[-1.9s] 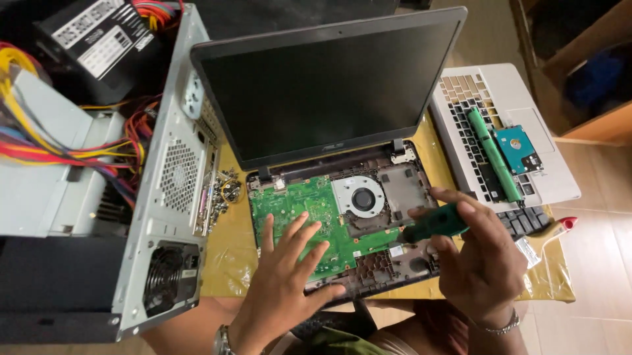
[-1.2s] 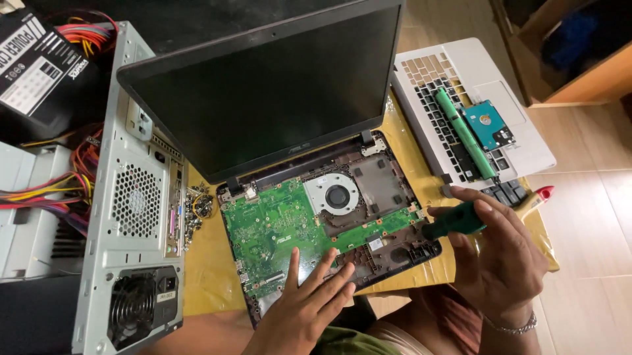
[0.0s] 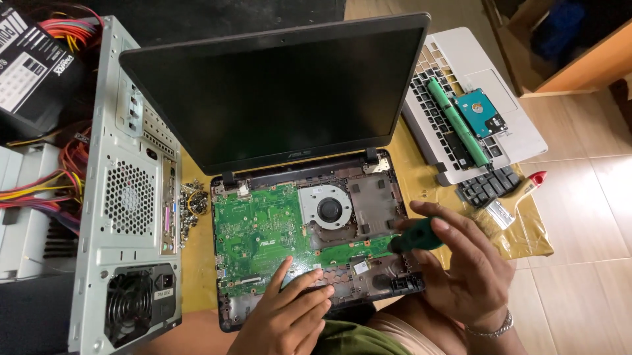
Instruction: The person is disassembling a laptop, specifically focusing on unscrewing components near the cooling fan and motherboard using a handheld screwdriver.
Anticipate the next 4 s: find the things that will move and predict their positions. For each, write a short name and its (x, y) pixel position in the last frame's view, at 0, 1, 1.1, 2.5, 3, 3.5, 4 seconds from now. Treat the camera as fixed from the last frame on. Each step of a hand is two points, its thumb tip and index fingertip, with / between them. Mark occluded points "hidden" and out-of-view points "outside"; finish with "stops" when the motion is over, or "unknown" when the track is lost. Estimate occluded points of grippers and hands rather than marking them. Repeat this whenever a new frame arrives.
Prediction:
green-handled screwdriver: (413, 239) (393, 258) (393, 257) (397, 248) (398, 237) (417, 220) (409, 217)
left hand: (326, 320)/(330, 306) (400, 274)/(398, 240) (408, 275)/(404, 243) (400, 266)/(405, 237) (402, 272)/(398, 223) (360, 276)/(352, 254) (357, 273)/(350, 253)
right hand: (412, 252)/(433, 221) (394, 282)/(392, 236) (381, 276)/(394, 236) (414, 259)/(397, 231) (392, 253)/(409, 215) (411, 235)/(437, 195) (407, 233)/(429, 193)

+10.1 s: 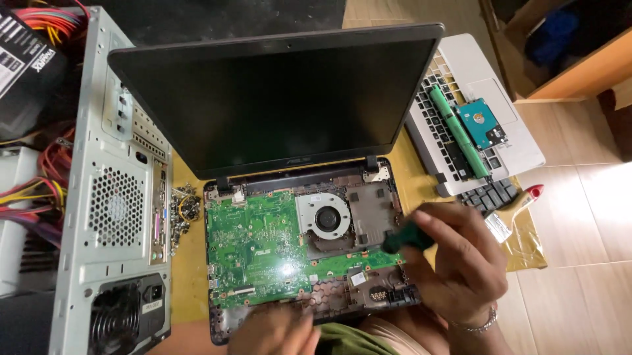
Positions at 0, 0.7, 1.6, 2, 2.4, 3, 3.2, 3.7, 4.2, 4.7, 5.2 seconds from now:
green-handled screwdriver: (403, 238) (394, 228) (388, 216) (462, 238) (470, 243) (464, 241) (462, 252) (448, 250) (450, 244) stops
left hand: (326, 319)/(305, 292) (375, 255)/(395, 195) (360, 247)/(358, 241) (353, 258)/(372, 242) (351, 259)/(374, 238) (350, 260)/(374, 236) (350, 260)/(375, 236) (350, 261)/(373, 236) (342, 226)/(356, 203) (337, 221)/(351, 201) (337, 222)/(350, 201)
right hand: (402, 248)/(417, 217) (391, 232)/(399, 204) (378, 229)/(403, 194) (465, 251)/(505, 219) (475, 255)/(516, 228) (467, 255)/(506, 224) (459, 262)/(501, 241) (460, 265)/(466, 241) (473, 255)/(472, 224) (481, 249)/(482, 222) (473, 253)/(474, 222)

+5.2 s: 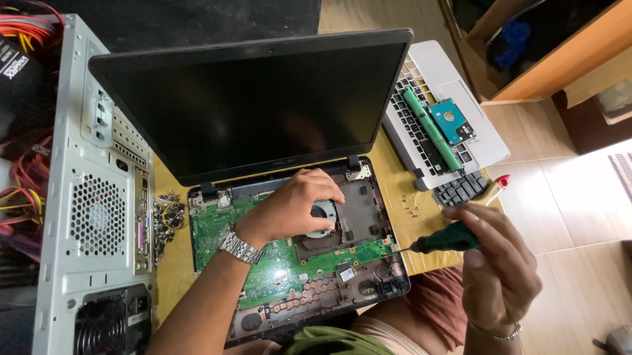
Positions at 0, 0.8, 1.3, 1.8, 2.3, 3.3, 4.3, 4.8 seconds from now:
green-handled screwdriver: (440, 240) (437, 238) (441, 246) (440, 248) (442, 247) (415, 270) (361, 258) (345, 268)
left hand: (329, 226)/(341, 205) (328, 226)/(339, 204) (325, 267)/(325, 236) (311, 334)/(301, 276) (292, 323)/(303, 290) (334, 337)/(319, 280) stops
right hand: (461, 249)/(460, 219) (455, 247)/(459, 219) (464, 256)/(459, 236) (469, 259)/(463, 235) (465, 252)/(475, 228) (418, 286)/(459, 255) (366, 271)/(389, 236) (361, 292)/(362, 259)

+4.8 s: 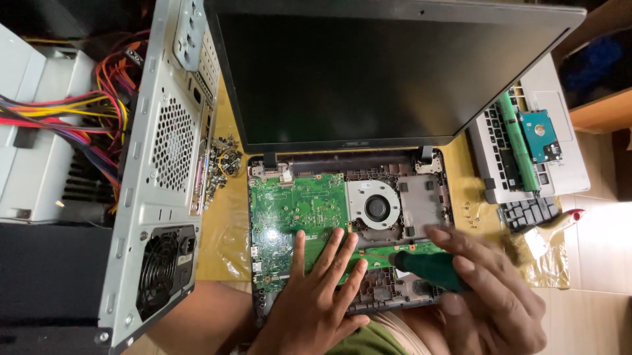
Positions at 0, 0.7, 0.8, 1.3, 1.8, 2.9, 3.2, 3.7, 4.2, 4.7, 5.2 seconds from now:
green-handled screwdriver: (427, 267) (425, 268) (426, 273) (412, 271) (414, 266) (417, 256) (415, 262) (413, 258) (412, 259) (423, 267) (417, 263)
left hand: (371, 322)/(366, 263) (395, 317)/(416, 252) (399, 306)/(437, 245) (404, 293)/(427, 260) (410, 288)/(423, 258) (413, 277)/(416, 255) (413, 287)/(433, 257) (414, 282)/(421, 255) (391, 284)/(409, 265) (384, 282)/(390, 258) (379, 277)/(414, 256)
right hand: (437, 296)/(455, 263) (429, 292)/(438, 247) (429, 299)/(424, 250) (406, 293)/(418, 264) (417, 290)/(423, 252) (416, 274)/(432, 232) (409, 277)/(427, 242) (416, 273)/(429, 244) (409, 283)/(416, 256) (475, 301)/(442, 291) (459, 302)/(445, 278)

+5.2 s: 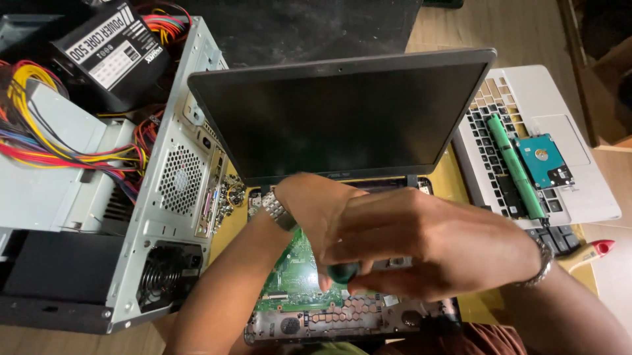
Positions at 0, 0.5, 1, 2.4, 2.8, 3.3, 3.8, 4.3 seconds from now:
green-handled screwdriver: (342, 271) (346, 269) (350, 267) (340, 255) (330, 279) (338, 281) (328, 266) (337, 232)
left hand: (324, 287)/(359, 269) (317, 272)/(334, 272) (324, 280)/(356, 264) (324, 274)/(346, 260) (310, 276)/(341, 270) (314, 281)/(352, 275) (309, 271)/(343, 256) (315, 250)/(337, 239)
right hand: (351, 299)/(337, 278) (354, 290)/(320, 283) (355, 273)/(327, 259) (344, 286)/(324, 255) (346, 285)/(308, 278) (350, 277)/(307, 281) (342, 278)/(317, 256) (354, 253)/(329, 220)

